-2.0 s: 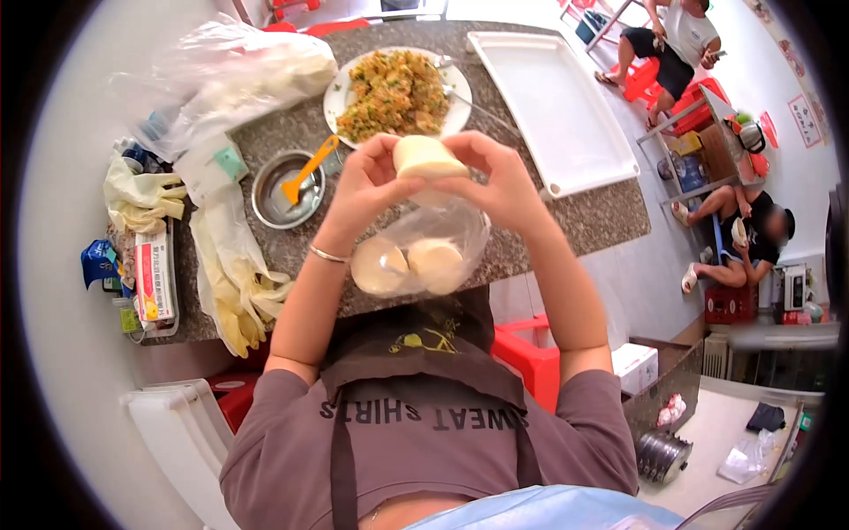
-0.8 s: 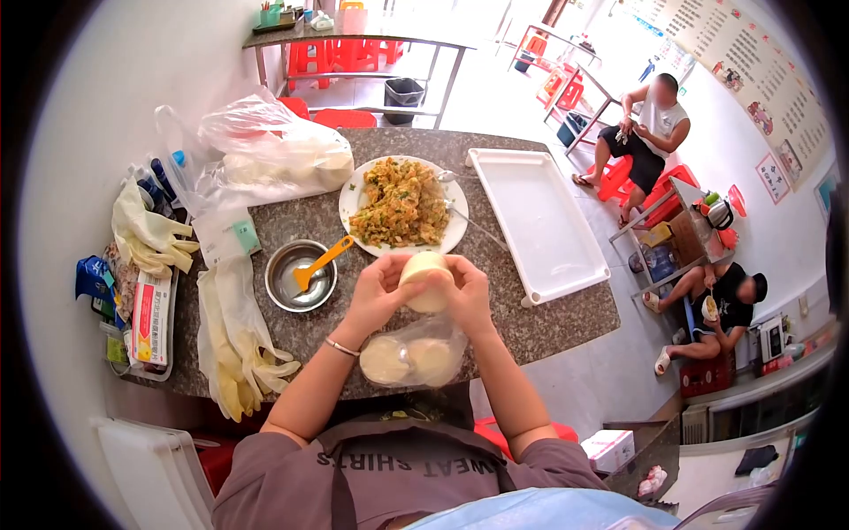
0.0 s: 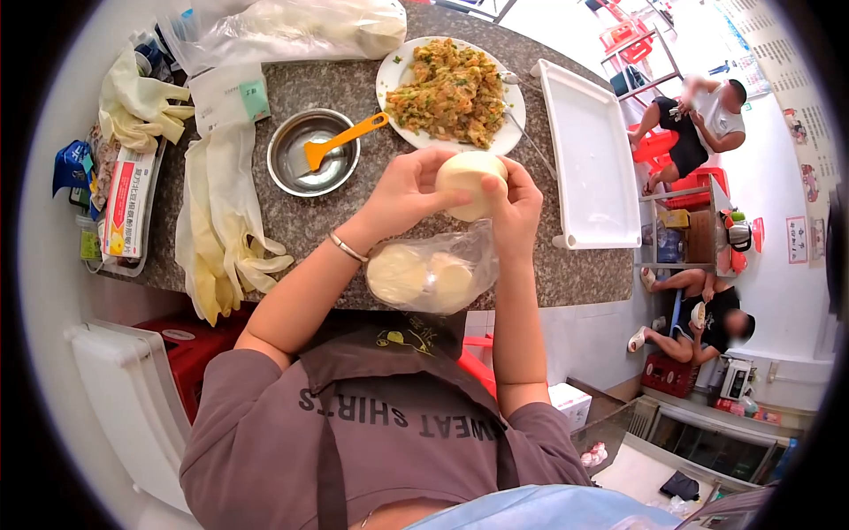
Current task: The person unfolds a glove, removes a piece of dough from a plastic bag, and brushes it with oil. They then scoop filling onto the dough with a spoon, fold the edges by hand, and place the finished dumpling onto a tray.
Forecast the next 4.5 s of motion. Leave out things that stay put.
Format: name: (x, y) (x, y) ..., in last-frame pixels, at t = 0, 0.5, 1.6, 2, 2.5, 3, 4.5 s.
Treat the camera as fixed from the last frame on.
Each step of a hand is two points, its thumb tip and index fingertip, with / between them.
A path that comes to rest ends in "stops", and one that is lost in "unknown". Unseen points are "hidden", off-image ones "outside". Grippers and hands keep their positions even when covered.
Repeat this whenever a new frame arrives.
left hand: (466, 197)/(466, 161) (463, 196)/(462, 163) (466, 196)/(464, 164) (474, 203)/(472, 167) (463, 201)/(465, 173) (470, 201)/(468, 179) (469, 189)/(468, 161)

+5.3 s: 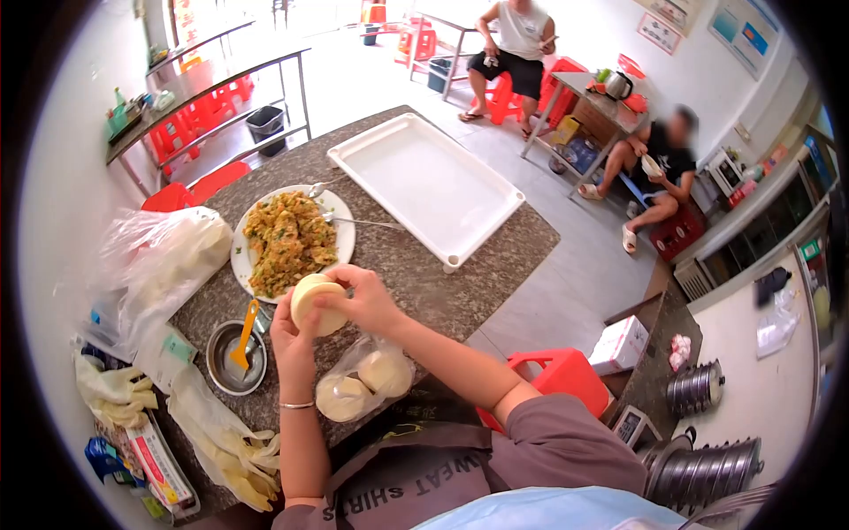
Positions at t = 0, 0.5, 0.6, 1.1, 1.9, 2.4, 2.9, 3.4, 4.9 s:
stack of round dough wrappers: (318, 303) (317, 310) (318, 308) (313, 313) (337, 333) (312, 314) (290, 304) (300, 305) (381, 366)
orange pastry brush: (245, 337) (245, 337) (245, 337) (245, 337) (241, 338) (284, 250) (363, 279) (348, 263) (252, 338)
clear plastic bag of dough wrappers: (363, 380) (363, 380) (363, 380) (363, 380) (363, 380) (363, 380) (363, 380) (363, 380) (361, 404)
left hand: (313, 307)/(304, 289) (323, 315)/(313, 299) (321, 311)/(308, 293) (315, 316)/(310, 300) (345, 339)/(334, 323) (320, 318)/(303, 300) (297, 311)/(279, 289) (311, 315)/(291, 289) (370, 404)/(346, 363)
right hand: (315, 303)/(320, 285) (316, 305)/(320, 288) (315, 306)/(319, 291) (313, 292)/(319, 288) (240, 328)/(236, 321) (302, 214)/(296, 220) (387, 249)/(380, 254) (378, 228)/(368, 234) (389, 360)/(389, 350)

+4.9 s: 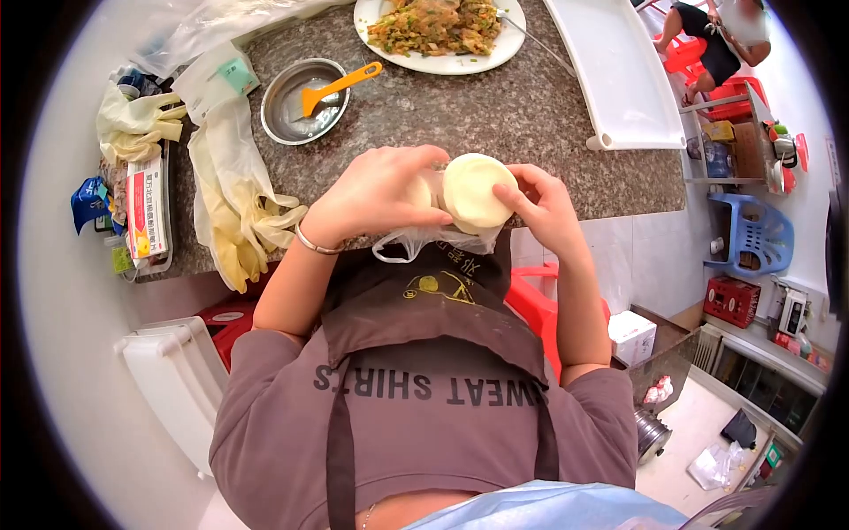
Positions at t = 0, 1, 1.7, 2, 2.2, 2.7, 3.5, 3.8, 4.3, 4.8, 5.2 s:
single dough wrapper / dumpling: hidden (441, 96) (436, 103) (436, 98) (435, 90) (427, 75) (423, 79) (420, 80) (416, 84) (406, 82) (401, 81)
long metal spoon: (536, 41) (514, 24) (489, 56) (479, 60) (476, 66) (458, 74) (452, 80) (459, 81) (453, 85) (441, 80) (438, 66)
left hand: (442, 227)/(443, 163) (421, 83)/(439, 76) (419, 88)/(440, 87) (416, 82)/(442, 83) (405, 74)/(436, 73) (387, 63)/(424, 58) (380, 59)/(428, 59) (378, 60)/(422, 57) (379, 62)/(416, 58) (374, 65)/(403, 60) (369, 63)/(398, 57)
right hand: (494, 189)/(494, 179) (537, 47)/(534, 27) (511, 86)/(504, 73) (503, 86)/(495, 74) (500, 95)/(491, 82) (490, 103)/(480, 90) (486, 117)/(476, 103) (490, 111)/(478, 99) (487, 111)/(476, 97) (474, 102)/(463, 89) (473, 91)/(460, 80)

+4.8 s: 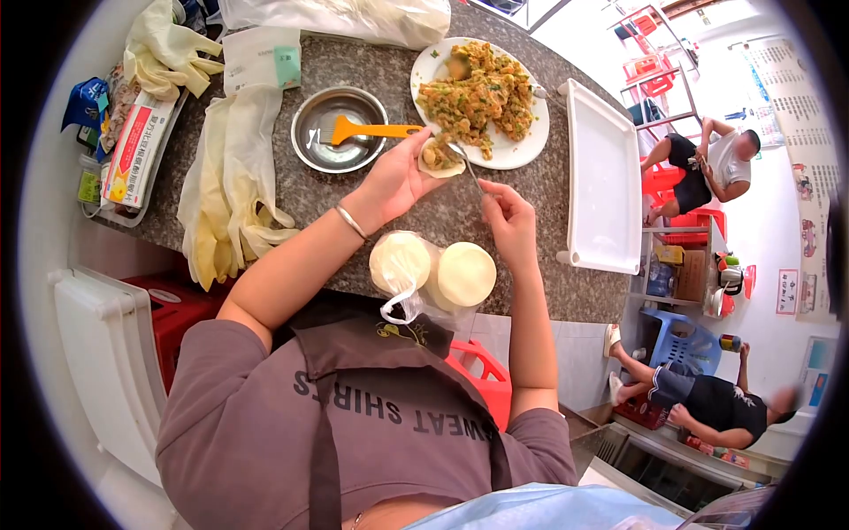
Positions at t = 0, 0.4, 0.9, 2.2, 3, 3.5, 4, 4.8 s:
single dough wrapper / dumpling: (440, 158) (437, 155) (432, 160) (463, 154) (469, 153) (466, 151) (469, 161) (474, 166)
long metal spoon: (471, 170) (474, 157) (467, 170) (527, 170) stops
left hand: (422, 130)/(445, 136) (419, 127)/(442, 131) (415, 125)/(437, 135) (463, 164)/(470, 134) (454, 167)/(465, 153) (453, 161)/(462, 151) (464, 169)/(467, 156) (463, 176)/(468, 166)
right hand: (488, 198)/(482, 182) (491, 188)/(483, 173) (487, 202)/(480, 186) (476, 177)/(481, 160) (481, 155)/(478, 148) (480, 159)/(482, 151) (481, 161)/(480, 154) (482, 169)/(484, 162)

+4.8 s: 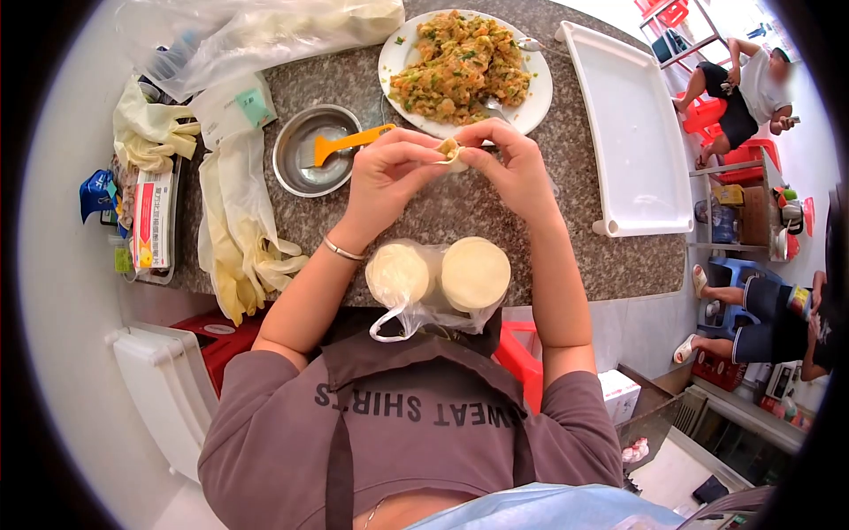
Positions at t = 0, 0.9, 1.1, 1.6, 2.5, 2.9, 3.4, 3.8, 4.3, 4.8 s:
left hand: (439, 169)/(441, 157) (437, 167)/(443, 152) (438, 169)/(444, 155) (431, 161)/(423, 136) (440, 166)/(441, 153) (436, 161)/(433, 148) (432, 161)/(435, 152) (438, 163)/(436, 149) (436, 165)/(437, 153) (436, 162)/(434, 144)

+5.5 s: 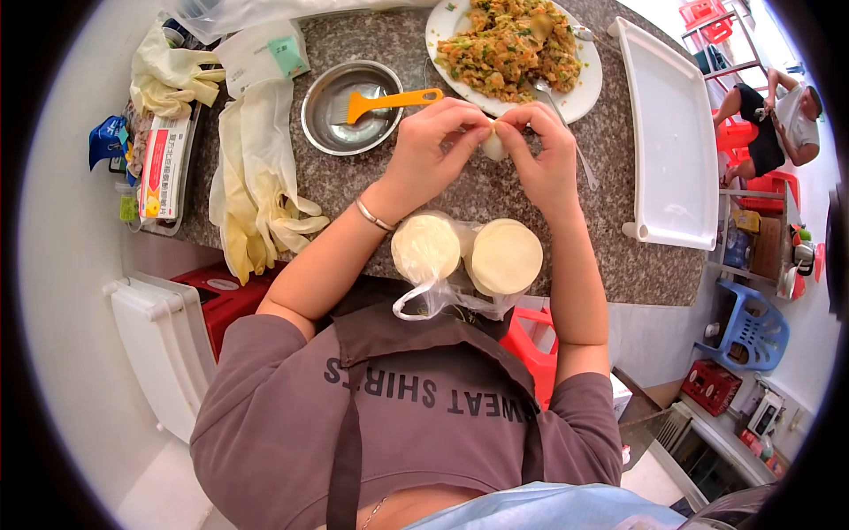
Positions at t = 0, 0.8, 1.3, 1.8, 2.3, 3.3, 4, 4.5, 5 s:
single dough wrapper / dumpling: (494, 139) (485, 135) (481, 138) (479, 139) (488, 134) (675, 204) (654, 211) (655, 200) (670, 195)
white and green tissue pack: (264, 56) (264, 56) (264, 56) (264, 56) (264, 56) (264, 56) (264, 56) (269, 53) (230, 32)
left hand: (484, 134)/(486, 124) (472, 120)/(478, 117) (476, 121)/(477, 117) (474, 122)/(478, 115) (468, 113)/(493, 119) (496, 142)/(511, 133) (476, 171)/(483, 123) (241, 36)/(227, 32) outside
right hand: (498, 130)/(504, 125) (496, 121)/(501, 119) (489, 125)/(496, 121) (489, 123)/(494, 122) (510, 122)/(505, 108) (663, 207)/(672, 192) (654, 208)/(654, 190) (651, 210)/(656, 188) (666, 202)/(671, 183)

